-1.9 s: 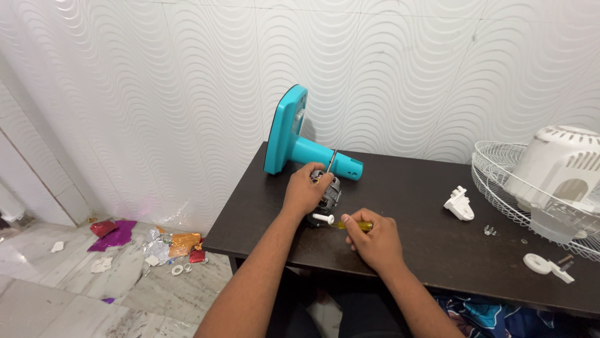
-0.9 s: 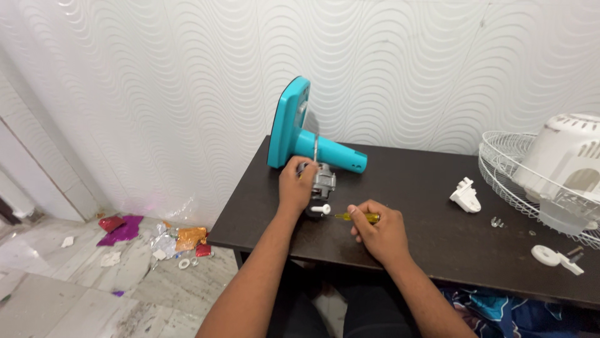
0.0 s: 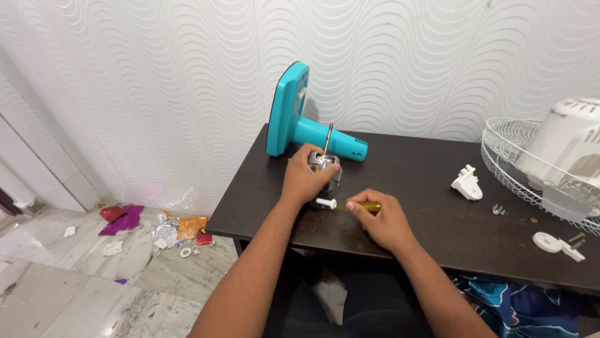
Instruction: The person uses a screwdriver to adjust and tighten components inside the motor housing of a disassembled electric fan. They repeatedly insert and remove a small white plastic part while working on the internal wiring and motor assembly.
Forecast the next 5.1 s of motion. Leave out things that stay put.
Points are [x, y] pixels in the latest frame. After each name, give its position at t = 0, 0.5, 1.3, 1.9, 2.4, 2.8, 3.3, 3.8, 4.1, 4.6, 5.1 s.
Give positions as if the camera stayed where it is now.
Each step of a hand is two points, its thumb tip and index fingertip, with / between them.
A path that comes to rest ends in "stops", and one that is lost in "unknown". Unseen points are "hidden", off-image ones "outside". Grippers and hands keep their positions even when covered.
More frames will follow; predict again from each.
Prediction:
right hand: [350, 204]/[349, 206] [354, 199]/[356, 210] [346, 213]/[345, 207] [352, 208]/[352, 208] [352, 200]/[354, 208] [350, 210]/[347, 207] [350, 214]/[348, 210] [350, 217]/[347, 213] [351, 215]/[354, 213] stops

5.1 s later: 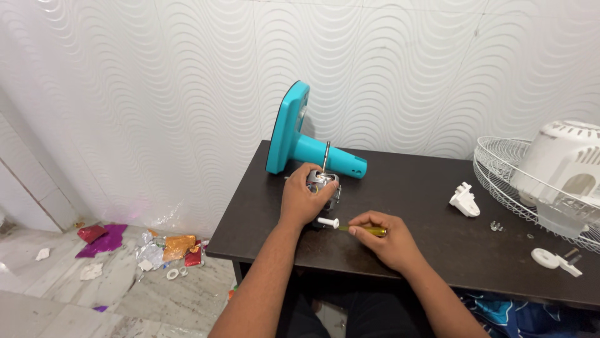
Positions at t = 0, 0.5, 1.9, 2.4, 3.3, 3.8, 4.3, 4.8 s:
yellow-handled screwdriver: [359, 229] [358, 228] [357, 230] [359, 223] [360, 180] [347, 196] [343, 199] [345, 200]
right hand: [353, 228]/[353, 226] [353, 226]/[352, 225] [351, 231]/[349, 229] [355, 227]/[357, 222] [362, 173]/[366, 171] [348, 190]/[360, 180] [343, 195]/[352, 183] [342, 193]/[356, 185]

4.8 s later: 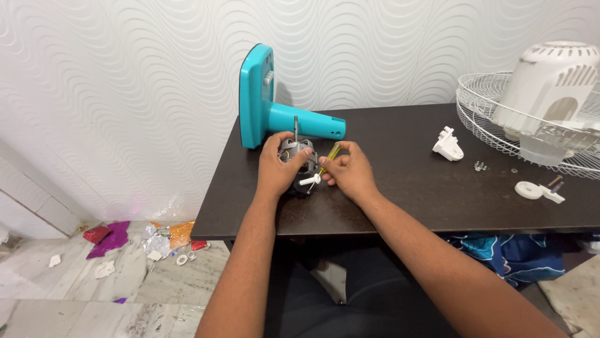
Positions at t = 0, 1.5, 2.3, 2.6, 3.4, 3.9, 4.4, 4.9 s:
grey fan motor with black gearbox and white knob: [300, 162] [306, 156] [305, 155] [306, 155] [310, 154] [310, 151] stops
yellow-handled screwdriver: [326, 164] [324, 159] [324, 156] [323, 156] [342, 161] [332, 173] stops
left hand: [308, 152]/[291, 136] [297, 173]/[299, 139] [296, 172]/[301, 142] [295, 171]/[300, 141] [301, 173]/[300, 141] [307, 169]/[300, 139] stops
right hand: [321, 158]/[335, 147] [324, 152]/[339, 142] [329, 145]/[338, 131] [328, 145]/[337, 138] [333, 160]/[333, 156] [308, 182]/[318, 182] [311, 180]/[320, 182] [314, 180]/[318, 179]

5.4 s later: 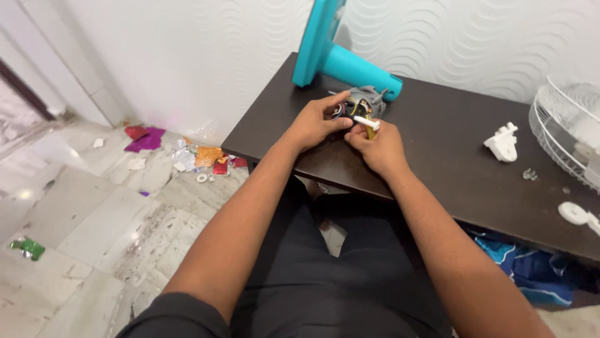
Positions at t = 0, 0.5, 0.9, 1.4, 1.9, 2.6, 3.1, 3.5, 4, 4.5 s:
yellow-handled screwdriver: [370, 132] [369, 136] [369, 133] [387, 133] [384, 135] [381, 139] [381, 138] [379, 139] stops
left hand: [346, 128]/[346, 96] [346, 127]/[345, 96] [348, 128]/[342, 94] [347, 129]/[344, 99] [348, 129]/[343, 100] [346, 129]/[341, 100] [345, 127]/[332, 100] [341, 126]/[325, 109] [333, 132]/[323, 120] [336, 142]/[327, 127]
right hand: [347, 139]/[355, 142] [347, 139]/[354, 142] [349, 136]/[354, 140] [369, 137]/[395, 113] [383, 144]/[387, 120] [353, 142]/[364, 136] [356, 144]/[361, 137] [355, 145]/[361, 140] [352, 143]/[359, 134] [350, 142]/[359, 130]

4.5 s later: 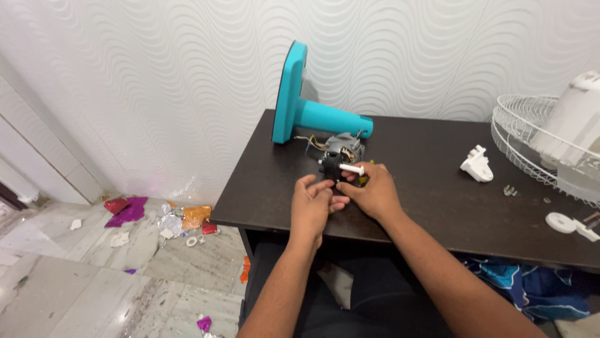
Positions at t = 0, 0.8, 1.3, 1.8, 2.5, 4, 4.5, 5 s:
right hand: [340, 187]/[347, 175] [340, 183]/[343, 176] [340, 183]/[345, 181] [341, 184]/[346, 183] [341, 182]/[345, 180] [344, 182]/[347, 180] [346, 181]/[350, 181] [350, 177]/[355, 178]

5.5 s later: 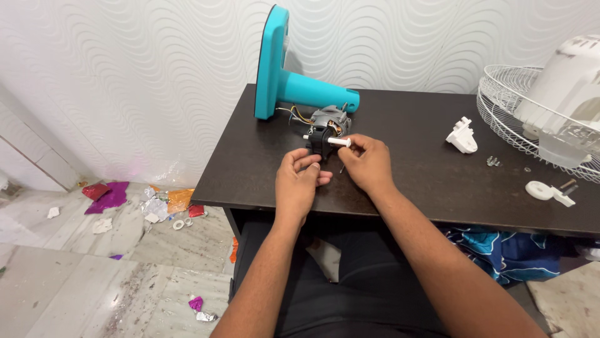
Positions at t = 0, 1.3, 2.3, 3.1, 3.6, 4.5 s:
left hand: [314, 163]/[307, 150] [314, 168]/[307, 155] [352, 161]/[351, 135] [338, 156]/[337, 136] stops
right hand: [344, 150]/[342, 144] [414, 170]/[415, 166] [489, 225]/[501, 206] [460, 226]/[476, 204] [457, 212]/[473, 195] [477, 203]/[479, 183]

